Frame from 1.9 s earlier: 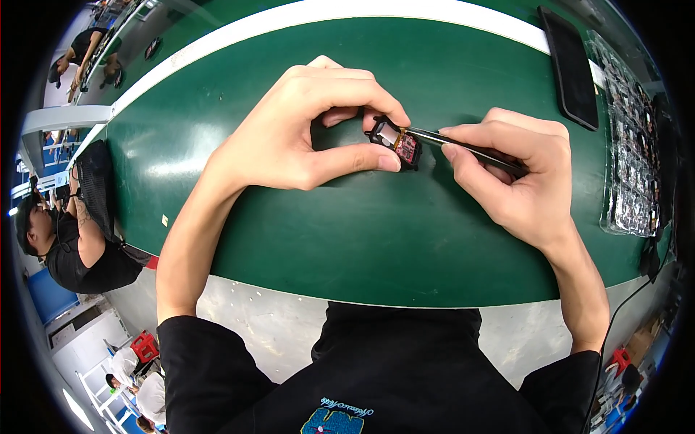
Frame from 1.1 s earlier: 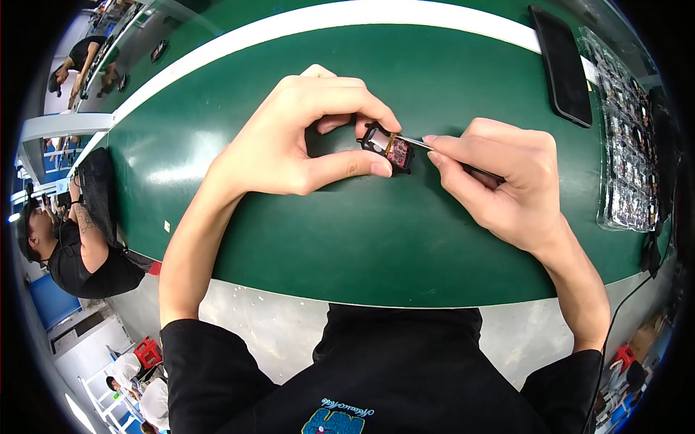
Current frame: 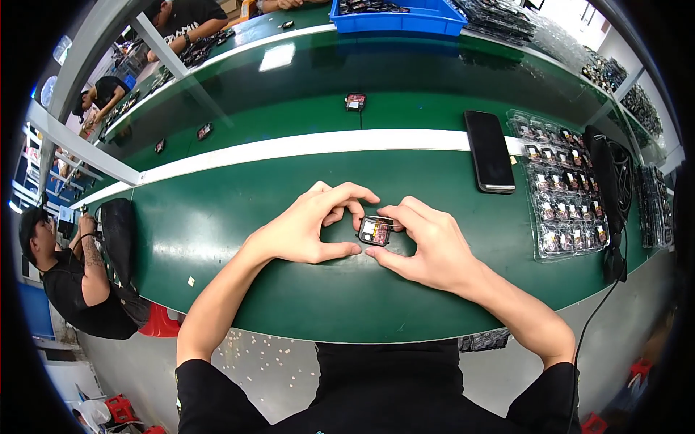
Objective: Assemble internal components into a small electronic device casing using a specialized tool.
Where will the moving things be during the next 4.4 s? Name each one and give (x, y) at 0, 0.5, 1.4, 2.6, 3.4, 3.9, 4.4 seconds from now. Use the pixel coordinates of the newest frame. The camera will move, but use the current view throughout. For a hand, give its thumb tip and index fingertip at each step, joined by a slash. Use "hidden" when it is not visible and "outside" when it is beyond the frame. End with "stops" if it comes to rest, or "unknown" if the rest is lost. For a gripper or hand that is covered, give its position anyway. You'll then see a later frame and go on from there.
metal tweezers: (389, 221) (449, 228) (604, 202) (416, 223) stops
black watch casing with red circuit board: (375, 231) (431, 231) hidden hidden hidden hidden hidden
black watch casing with red circuit board: (355, 103) (355, 103) (378, 169) (379, 223) (381, 219) (375, 224) (375, 226)
left hand: (350, 253)/(374, 203) (351, 140)/(348, 116) (371, 187)/(388, 142) (371, 243)/(381, 207) (371, 238)/(377, 207) (369, 243)/(376, 213) (366, 244)/(378, 213)
right hand: (377, 250)/(384, 216) (430, 248)/(448, 218) (597, 197)/(594, 191) (413, 223)/(409, 219) (412, 224)/(407, 211) (412, 226)/(405, 217) (411, 228)/(403, 218)

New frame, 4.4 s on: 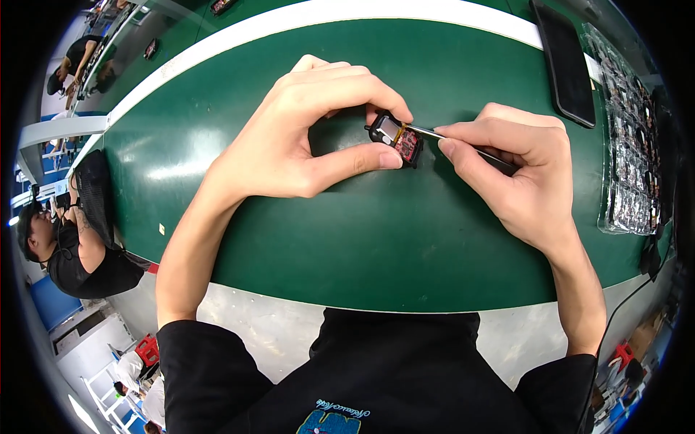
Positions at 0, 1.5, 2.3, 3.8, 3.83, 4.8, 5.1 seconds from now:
metal tweezers: (460, 144) (451, 128) (526, 162) (524, 72) (505, 72) (453, 136) (456, 135)
black watch casing with red circuit board: (395, 139) (404, 137) (525, 173) hidden hidden hidden hidden
black watch casing with red circuit board: (224, 4) (224, 4) (224, 4) (392, 132) (392, 131) (397, 117) (398, 117)
left hand: (381, 167)/(402, 120) (381, 177)/(419, 99) (330, 46)/(330, 9) (378, 158)/(394, 92) (378, 157)/(394, 94) (378, 160)/(399, 104) (381, 158)/(404, 103)
right hand: (454, 147)/(442, 131) (427, 169)/(432, 116) (498, 193)/(522, 150) (529, 86)/(515, 86) (511, 87)/(499, 86) (448, 139)/(452, 137) (451, 134)/(449, 130)

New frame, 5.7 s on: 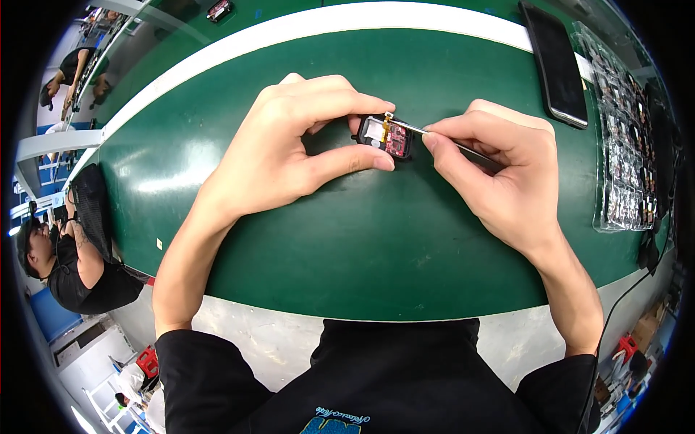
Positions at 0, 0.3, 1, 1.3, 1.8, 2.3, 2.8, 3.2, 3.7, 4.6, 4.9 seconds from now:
metal tweezers: (445, 142) (450, 146) (445, 145) (445, 150) (445, 150) (443, 153) (445, 152) (453, 141) (436, 137) (603, 82) (624, 68)
black watch casing with red circuit board: (386, 137) (385, 135) (377, 143) (375, 149) (373, 152) (373, 152) (376, 151) (377, 152) (389, 154) (615, 87) hidden
black watch casing with red circuit board: (219, 11) (219, 11) (219, 11) (219, 11) (219, 11) (219, 11) (219, 11) (219, 11) (219, 11) (219, 11) outside
left hand: (369, 169)/(392, 112) (376, 170)/(386, 110) (357, 177)/(382, 117) (359, 183)/(385, 124) (369, 182)/(392, 130) (367, 179)/(390, 132) (364, 176)/(385, 128) (370, 181)/(386, 119) (365, 195)/(402, 104) outside outside
right hand: (436, 142)/(434, 138) (438, 146)/(431, 129) (436, 146)/(429, 132) (437, 148)/(431, 137) (436, 151)/(428, 138) (437, 154)/(428, 139) (437, 153)/(430, 140) (439, 151)/(436, 138) (412, 173)/(418, 124) (587, 97)/(593, 80) (614, 66)/(623, 75)

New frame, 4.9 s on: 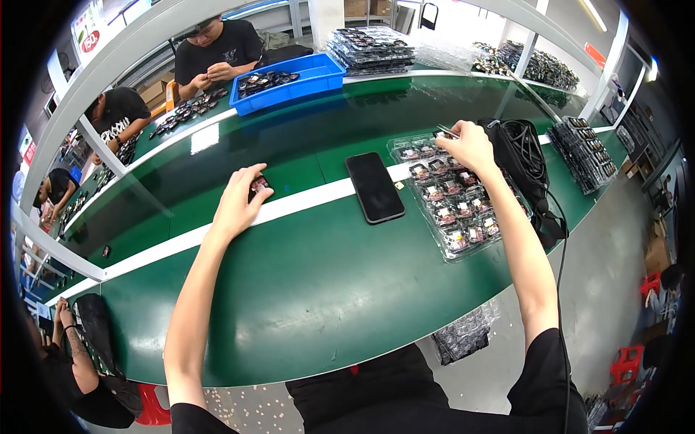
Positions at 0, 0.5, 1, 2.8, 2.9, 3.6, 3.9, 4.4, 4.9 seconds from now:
metal tweezers: (450, 132) (373, 146) (335, 249) (327, 263) (326, 263) (327, 266) (328, 266) (332, 253) (303, 266)
black watch casing with red circuit board: (260, 186) (293, 265) (301, 269) (297, 274) (297, 273) (298, 276) (298, 278) (300, 274) (295, 277)
left hand: (269, 193)/(265, 168) (295, 283)/(296, 240) (299, 288)/(295, 254) (290, 291)/(294, 262) (290, 291)/(294, 262) (295, 294)/(298, 267) (296, 293)/(297, 269) (300, 293)/(299, 261) (286, 300)/(288, 255)
right hand: (438, 141)/(454, 138) (371, 153)/(370, 156) (328, 254)/(322, 248) (323, 265)/(318, 260) (323, 265)/(318, 260) (323, 268)/(318, 265) (324, 269)/(318, 266) (326, 256)/(321, 250) (303, 289)/(303, 264)

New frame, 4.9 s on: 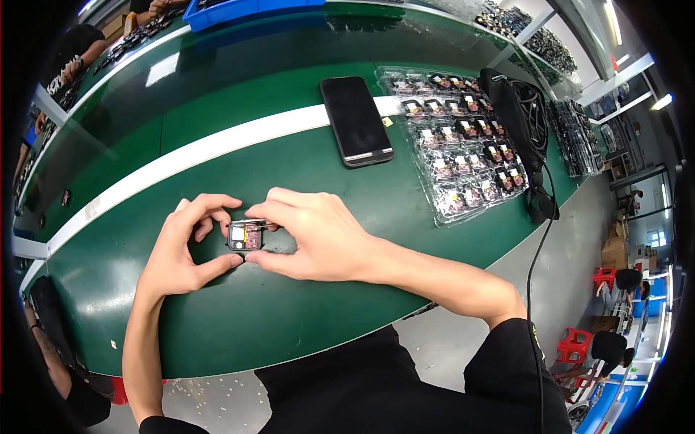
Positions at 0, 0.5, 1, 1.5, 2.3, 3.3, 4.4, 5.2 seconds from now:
metal tweezers: (256, 221) (278, 214) (478, 92) (470, 96) (326, 162) (288, 215) (285, 222) (281, 226)
black watch casing with red circuit board: (245, 235) (262, 226) hidden hidden hidden hidden hidden hidden
black watch casing with red circuit board: (66, 197) (66, 197) (66, 197) (80, 182) (210, 222) (217, 242) (223, 241) (222, 246)
left hand: (236, 266)/(237, 206) (243, 261)/(244, 214) (133, 169)/(119, 148) (82, 177)/(73, 173) (232, 237)/(232, 178) (245, 254)/(238, 219) (241, 252)/(239, 217) (232, 258)/(239, 225)
right hand: (257, 253)/(256, 219) (267, 244)/(270, 207) (463, 95)/(479, 99) (456, 96)/(468, 105) (316, 173)/(324, 158) (282, 217)/(273, 210) (277, 222)/(264, 213) (276, 227)/(267, 222)

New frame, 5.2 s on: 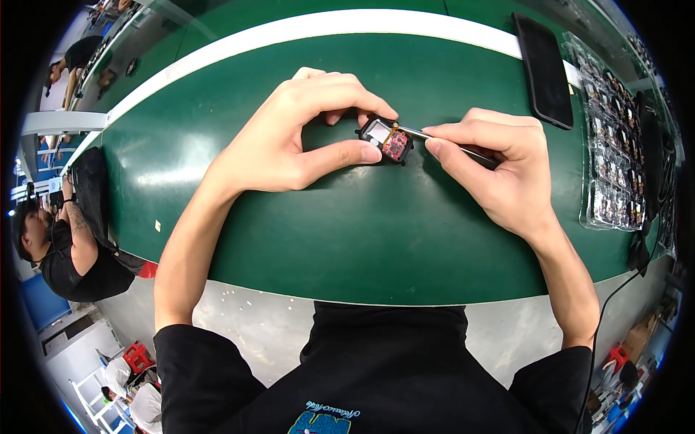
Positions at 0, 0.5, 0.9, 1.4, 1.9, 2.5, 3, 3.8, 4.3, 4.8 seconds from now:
metal tweezers: (445, 144) (444, 146) (443, 146) (443, 146) (444, 151) (454, 132) (433, 159) (557, 135) (629, 179) (553, 83)
black watch casing with red circuit board: (387, 139) (387, 143) (386, 145) (387, 143) (387, 144) (389, 142) (409, 154) (538, 130) hidden hidden
black watch casing with red circuit board: (131, 67) (131, 67) (131, 67) (131, 67) (131, 67) (131, 67) (131, 67) (131, 67) (170, 41) (324, 54)
left hand: (361, 160)/(388, 123) (366, 164)/(390, 127) (364, 162)/(389, 127) (364, 162)/(389, 128) (367, 163)/(389, 127) (373, 170)/(393, 125) (378, 179)/(410, 120) (266, 54)/(263, 25) (180, 39)/(168, 34) (321, 87)/(330, 29)
right hand: (438, 143)/(430, 132) (436, 147)/(429, 138) (436, 147)/(429, 139) (436, 147)/(430, 140) (438, 150)/(429, 142) (444, 134)/(437, 121) (413, 181)/(421, 129) (530, 147)/(558, 121) (618, 173)/(631, 178) (527, 67)/(524, 63)

